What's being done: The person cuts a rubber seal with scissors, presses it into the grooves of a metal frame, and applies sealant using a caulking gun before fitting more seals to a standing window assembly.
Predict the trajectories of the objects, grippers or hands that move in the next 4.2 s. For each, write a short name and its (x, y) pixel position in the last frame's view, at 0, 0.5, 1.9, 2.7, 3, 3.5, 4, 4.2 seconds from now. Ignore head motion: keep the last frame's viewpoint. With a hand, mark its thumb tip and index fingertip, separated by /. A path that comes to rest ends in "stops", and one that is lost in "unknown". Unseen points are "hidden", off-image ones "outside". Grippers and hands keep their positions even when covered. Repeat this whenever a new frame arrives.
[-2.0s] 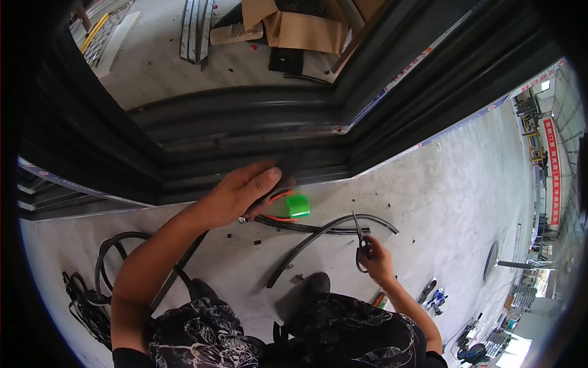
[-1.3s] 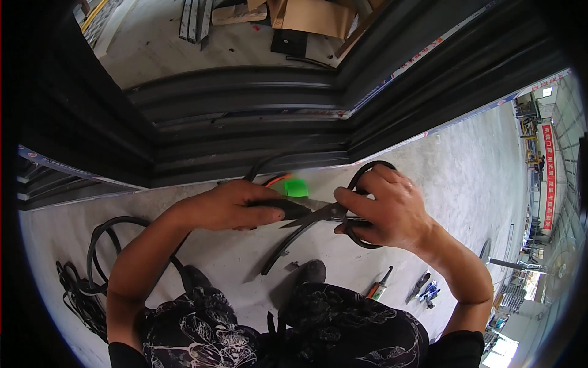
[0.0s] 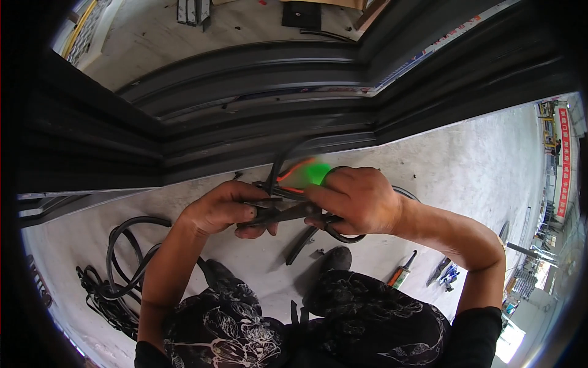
black scissors: (305, 211) (286, 202) (338, 235) stops
black rubber seal strip: (266, 212) (255, 198) (192, 177) (218, 156) (199, 164) stops
left hand: (252, 214)/(279, 215) (236, 204)/(266, 216) (156, 194)/(161, 174) (190, 180)/(201, 184) (188, 167)/(200, 174) (185, 163)/(198, 171) stops
right hand: (315, 219)/(312, 195) (301, 214)/(296, 187) (266, 189)/(245, 174) (204, 168)/(198, 161) (201, 167)/(196, 160) stops

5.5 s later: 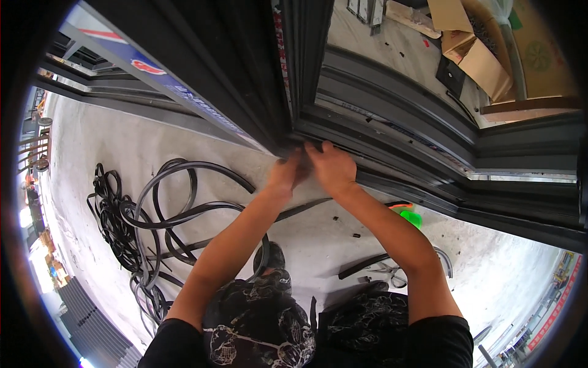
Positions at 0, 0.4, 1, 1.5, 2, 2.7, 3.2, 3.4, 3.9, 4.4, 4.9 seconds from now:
black rubber seal strip: (360, 172) (362, 170) (368, 175) (373, 176) (380, 182) (341, 167) (336, 165) (334, 165) (335, 165) (338, 166) (343, 167)
left hand: (296, 149)/(303, 157) (295, 146)/(297, 153) (304, 166)/(307, 146) (299, 166)/(306, 144) (315, 176)/(320, 151) (315, 174)/(322, 158) (309, 172)/(313, 157) (305, 169)/(310, 155) (298, 167)/(300, 153) (320, 173)/(327, 162) (327, 174)/(334, 163)
right hand: (318, 160)/(308, 143) (318, 158)/(312, 144) (327, 160)/(326, 158) (336, 162)/(334, 161) (343, 166)/(343, 164) (354, 170)/(354, 168) stops

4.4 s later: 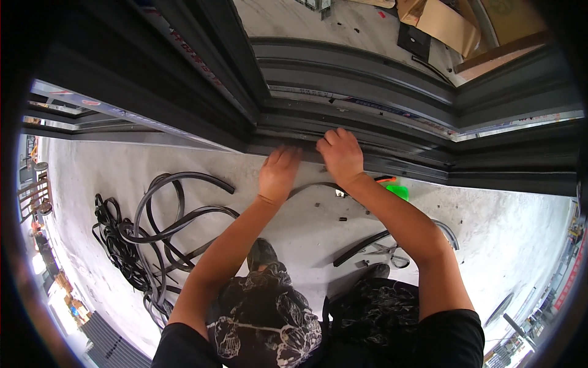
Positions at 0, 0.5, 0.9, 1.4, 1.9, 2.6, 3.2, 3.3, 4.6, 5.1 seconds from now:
black rubber seal strip: (311, 152) (316, 152) (317, 153) (337, 154) (341, 156) (342, 157) (338, 155) (338, 154) (372, 161) (372, 162)
left hand: (294, 162)/(299, 150) (302, 162)/(307, 150) (307, 164)/(311, 155) (309, 163)/(314, 151) (320, 165)/(327, 153) (321, 166)/(329, 155) (325, 163)/(331, 153) (324, 164)/(330, 153) (352, 165)/(363, 153) (354, 164)/(364, 151)
right hand: (326, 151)/(323, 148) (325, 151)/(324, 148) (325, 150)/(323, 148) (359, 160)/(360, 158) (355, 156)/(356, 155) (356, 158)/(356, 155) (341, 153)/(348, 145) (341, 153)/(346, 145) (386, 170)/(384, 164) (386, 166)/(385, 163)

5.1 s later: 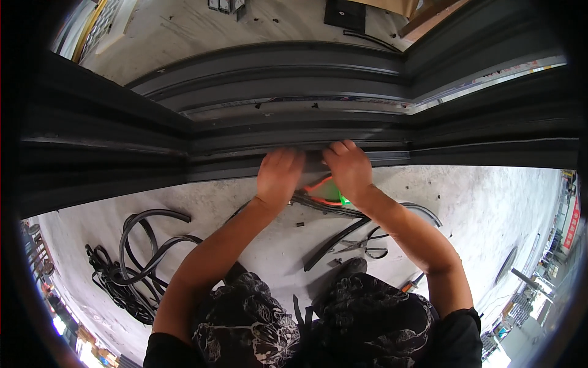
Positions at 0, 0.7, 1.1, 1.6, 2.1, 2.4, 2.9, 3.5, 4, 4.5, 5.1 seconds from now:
black rubber seal strip: (313, 160) (328, 161) (331, 159) (335, 159) (331, 160) (333, 157) (329, 154) (331, 154) (323, 158) (312, 154) (309, 156)
green film roll: (345, 198) (345, 198) (356, 188) (398, 204) (387, 200) stops
left hand: (295, 167)/(301, 150) (304, 164)/(314, 151) (305, 166)/(316, 152) (302, 162)/(313, 149) (304, 161)/(313, 148) (302, 163)/(313, 149) (304, 165)/(317, 148) (305, 163)/(318, 148) (295, 164)/(301, 153) (292, 163)/(298, 151) (285, 163)/(289, 154)
right hand: (330, 161)/(328, 158) (341, 167)/(339, 165) (351, 200)/(350, 186) (358, 173)/(365, 165) (339, 169)/(337, 176) (345, 150)/(341, 159) (338, 150)/(347, 162) (329, 152)/(345, 156) (327, 154)/(343, 157) (317, 156)/(339, 162) (312, 159)/(337, 163)

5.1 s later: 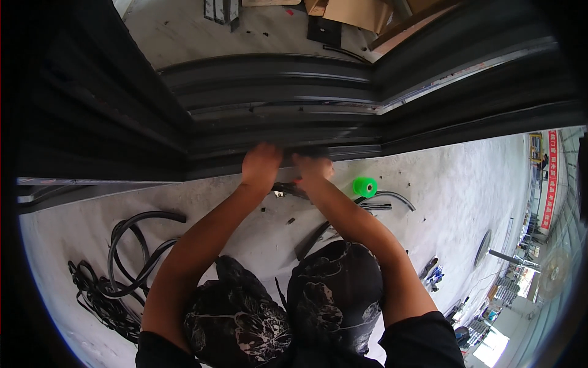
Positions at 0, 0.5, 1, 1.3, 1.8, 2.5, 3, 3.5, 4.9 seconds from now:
black rubber seal strip: (288, 155) (284, 155) (272, 154) (274, 152) (278, 156) (258, 159) (266, 157) (289, 157) (276, 164)
left hand: (270, 161)/(273, 152) (268, 161)/(273, 149) (261, 159)/(268, 146) (260, 159)/(269, 144) (257, 164)/(268, 147) (250, 178)/(247, 149) (248, 172)/(248, 147) (247, 174)/(247, 149) (242, 179)/(242, 159)
right hand: (290, 159)/(311, 161) (283, 157)/(310, 158) (271, 158)/(312, 168) (274, 158)/(310, 167) (267, 160)/(310, 166) (269, 166)/(265, 152) (275, 161)/(272, 152) (313, 164)/(317, 142) (335, 165)/(334, 150)

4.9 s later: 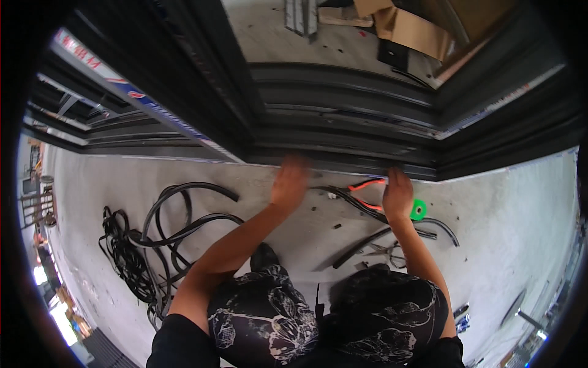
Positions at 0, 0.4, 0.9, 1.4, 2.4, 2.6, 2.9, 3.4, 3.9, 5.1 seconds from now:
caulking gun with sealant tube: hidden hidden (421, 321) (407, 318) (434, 228) (397, 226) (364, 230) (374, 240) (272, 175) (452, 258)
crumpled blue and white protective film: (462, 320) (462, 320) (462, 320) (462, 320) (462, 320) (462, 320) (462, 320) (462, 320) (462, 320) (476, 262)
left hand: (300, 179)/(304, 159) (265, 173)/(274, 155) (229, 160)/(227, 156) (258, 158)/(254, 157) (382, 248)/(384, 189) (378, 234)/(375, 176) (366, 221)/(370, 201) (314, 187)/(328, 180) (244, 73)/(260, 74) (414, 275)/(413, 250)
right hand: (390, 184)/(391, 169) (385, 184)/(388, 168) (391, 269)/(403, 257) (395, 316)/(406, 320) (397, 237)/(424, 203) (370, 234)/(393, 195) (353, 242)/(372, 201) (364, 233)/(376, 211) (431, 315)/(431, 315) (429, 259)/(429, 252)

